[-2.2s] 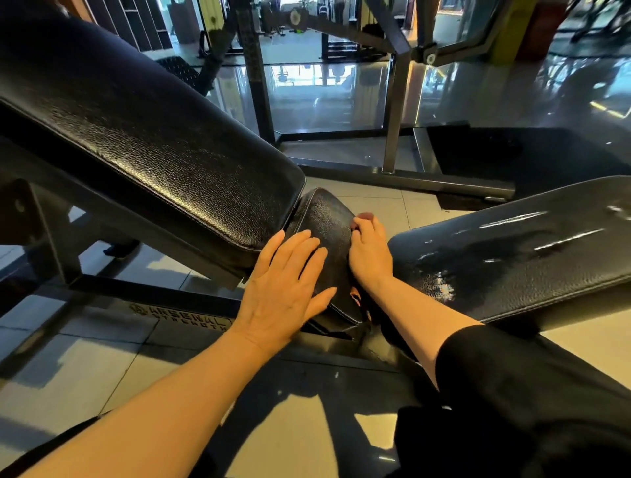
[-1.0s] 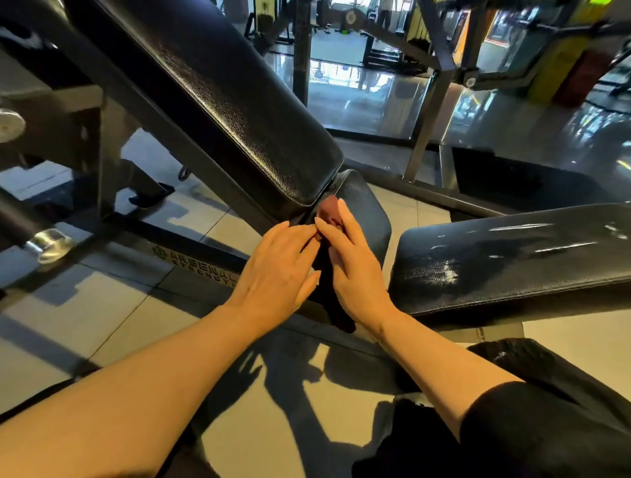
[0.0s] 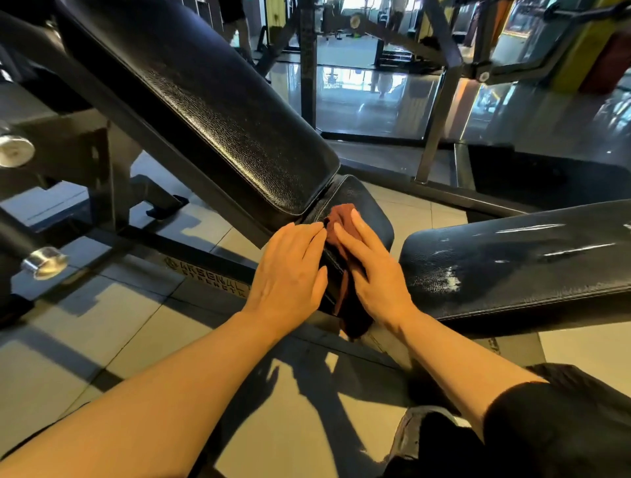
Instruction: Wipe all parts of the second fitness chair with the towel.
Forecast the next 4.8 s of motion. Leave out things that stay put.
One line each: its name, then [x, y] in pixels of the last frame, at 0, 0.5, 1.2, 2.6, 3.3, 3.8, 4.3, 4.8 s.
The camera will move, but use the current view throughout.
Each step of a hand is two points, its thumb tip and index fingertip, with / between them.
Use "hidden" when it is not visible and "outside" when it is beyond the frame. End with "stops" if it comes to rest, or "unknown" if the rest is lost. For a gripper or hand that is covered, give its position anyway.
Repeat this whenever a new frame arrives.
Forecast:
reddish-brown towel: [341, 232] [363, 205] [374, 200] [344, 243] [339, 235] [353, 236] [330, 196] [373, 198]
left hand: [322, 264]/[320, 228] [334, 243]/[332, 215] [337, 238]/[340, 217] [303, 279]/[306, 245] [305, 279]/[309, 242] [306, 272]/[312, 241] [329, 250]/[329, 227] [336, 244]/[336, 221]
right hand: [350, 259]/[338, 219] [363, 217]/[358, 194] [374, 210]/[365, 195] [341, 266]/[355, 220] [329, 232]/[346, 228] [363, 233]/[355, 206] [332, 224]/[328, 198] [376, 214]/[376, 193]

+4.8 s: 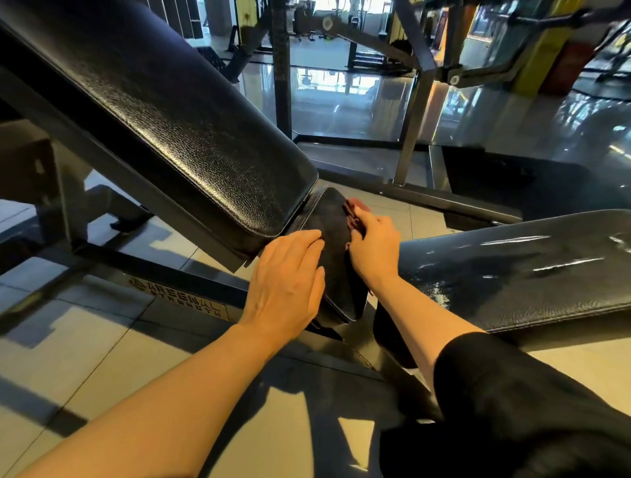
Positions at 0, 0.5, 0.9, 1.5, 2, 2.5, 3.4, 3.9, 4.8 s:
reddish-brown towel: [354, 210] [355, 207] [325, 222] [341, 267] [570, 258] [580, 228] [545, 221] [533, 222] [465, 239]
left hand: [318, 265]/[316, 239] [313, 273]/[311, 245] [287, 320]/[295, 269] [293, 336]/[312, 283] [522, 329]/[536, 268] [561, 304]/[560, 289] [502, 301]/[498, 281] [504, 305]/[496, 279] [437, 286]/[434, 260]
right hand: [358, 227]/[357, 205] [354, 234]/[348, 204] [329, 262]/[320, 225] [344, 324]/[332, 270] [544, 309]/[547, 267] [590, 272]/[570, 243] [549, 242]/[551, 226] [515, 248]/[517, 228] [458, 270]/[460, 245]

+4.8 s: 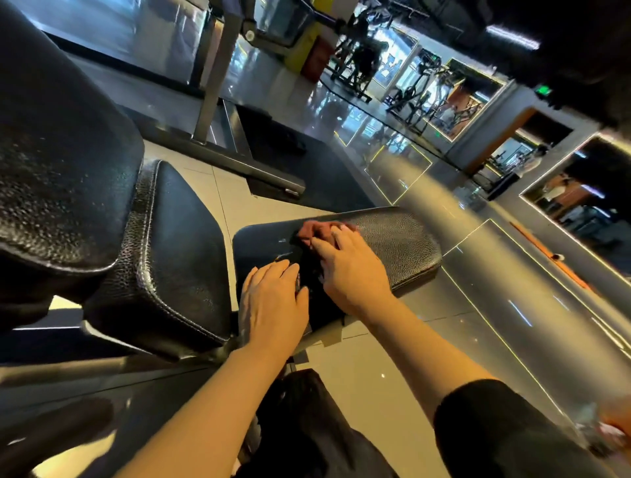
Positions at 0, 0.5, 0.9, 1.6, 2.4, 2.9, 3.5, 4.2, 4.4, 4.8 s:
reddish-brown towel: [319, 232] [327, 233] [329, 226] [361, 218] [390, 256] [368, 262] [387, 242] [287, 289] [331, 223] [339, 210]
left hand: [304, 280]/[295, 253] [302, 272]/[291, 252] [297, 274]/[291, 256] [329, 281]/[326, 259] [341, 293]/[339, 269] [331, 313]/[332, 286] [291, 353]/[289, 321] [282, 333]/[277, 306] [285, 328]/[281, 308] [279, 311]/[271, 292]
right hand: [317, 261]/[314, 236] [337, 260]/[332, 244] [342, 252]/[333, 238] [372, 243]/[363, 228] [389, 301]/[389, 271] [380, 303]/[372, 274] [398, 270]/[393, 265] [302, 316]/[291, 299] [335, 243]/[328, 229] [344, 228]/[333, 213]

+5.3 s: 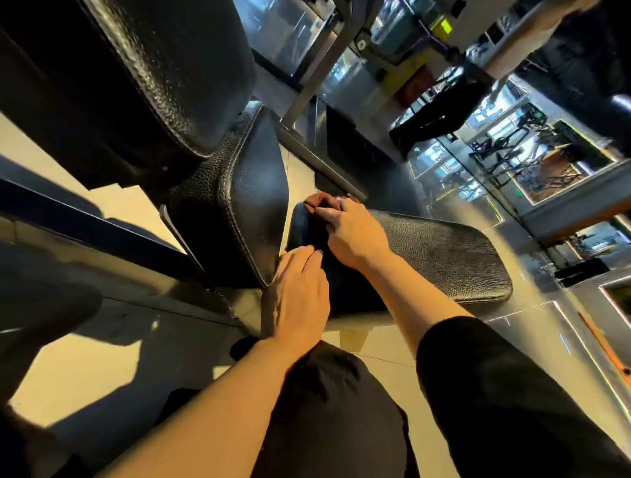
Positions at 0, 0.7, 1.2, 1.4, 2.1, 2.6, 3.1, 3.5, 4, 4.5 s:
reddish-brown towel: [320, 202] [315, 201] [297, 223] [311, 252] [288, 285] [320, 283] [376, 271] [389, 272] [372, 270] [350, 241]
left hand: [313, 272]/[314, 256] [307, 293]/[305, 272] [287, 317]/[285, 287] [291, 330]/[285, 297] [284, 359]/[272, 312] [295, 354]/[296, 310] [381, 335]/[347, 258] [367, 312]/[369, 242] [347, 271]/[357, 244] [333, 291]/[329, 244]
right hand: [325, 225]/[311, 209] [323, 218]/[308, 203] [301, 244]/[283, 230] [326, 266]/[303, 249] [305, 306]/[282, 289] [337, 306]/[320, 286] [359, 282]/[367, 241] [367, 270]/[376, 237] [374, 276]/[381, 224] [359, 276]/[356, 258]

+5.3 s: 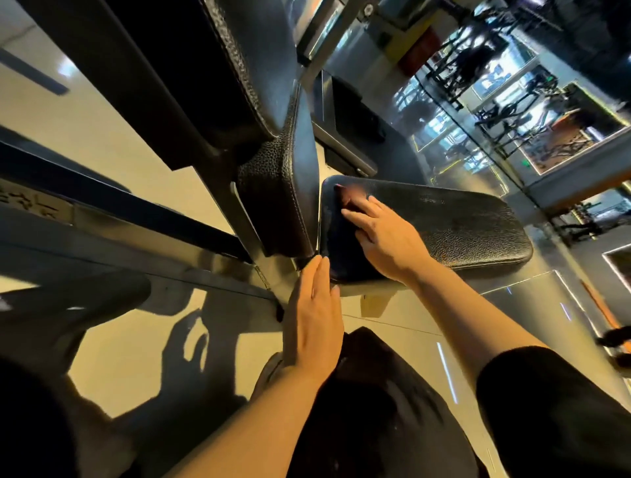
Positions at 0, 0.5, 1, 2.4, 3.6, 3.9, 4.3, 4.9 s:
reddish-brown towel: [352, 196] [336, 196] [374, 175] [428, 183] [333, 209] [326, 217] [365, 227] [415, 234]
left hand: [332, 285]/[326, 254] [337, 273]/[335, 249] [344, 253]/[342, 238] [402, 270]/[409, 257] [327, 288]/[319, 250] [312, 292]/[304, 259] [321, 300]/[317, 265] [324, 317]/[327, 273]
right hand: [356, 229]/[342, 206] [339, 229]/[328, 214] [381, 204]/[370, 187] [439, 212]/[425, 194] [340, 247]/[327, 224] [333, 253]/[319, 240] [371, 271]/[361, 250] [431, 295]/[414, 250]

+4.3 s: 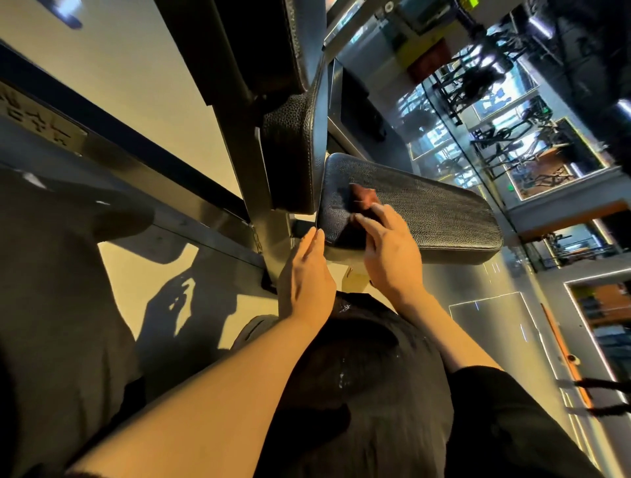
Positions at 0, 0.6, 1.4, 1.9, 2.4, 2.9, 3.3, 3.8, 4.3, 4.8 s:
reddish-brown towel: [363, 198] [406, 211] [402, 196] [392, 173] [347, 151] [349, 161] [402, 170] [470, 190] [426, 194] [356, 193]
left hand: [314, 258]/[315, 226] [315, 272]/[323, 233] [346, 246]/[349, 214] [343, 224]/[346, 196] [337, 206]/[338, 183] [350, 207]/[353, 187] [382, 232]/[390, 217] [388, 252]/[403, 226] [351, 246]/[360, 218] [319, 247]/[321, 211]
right hand: [363, 238]/[355, 220] [411, 267]/[403, 225] [413, 233]/[400, 213] [407, 202]/[393, 186] [354, 177]/[346, 163] [363, 178]/[356, 162] [417, 191]/[410, 175] [480, 216]/[470, 202] [420, 233]/[426, 219] [346, 229]/[350, 215]

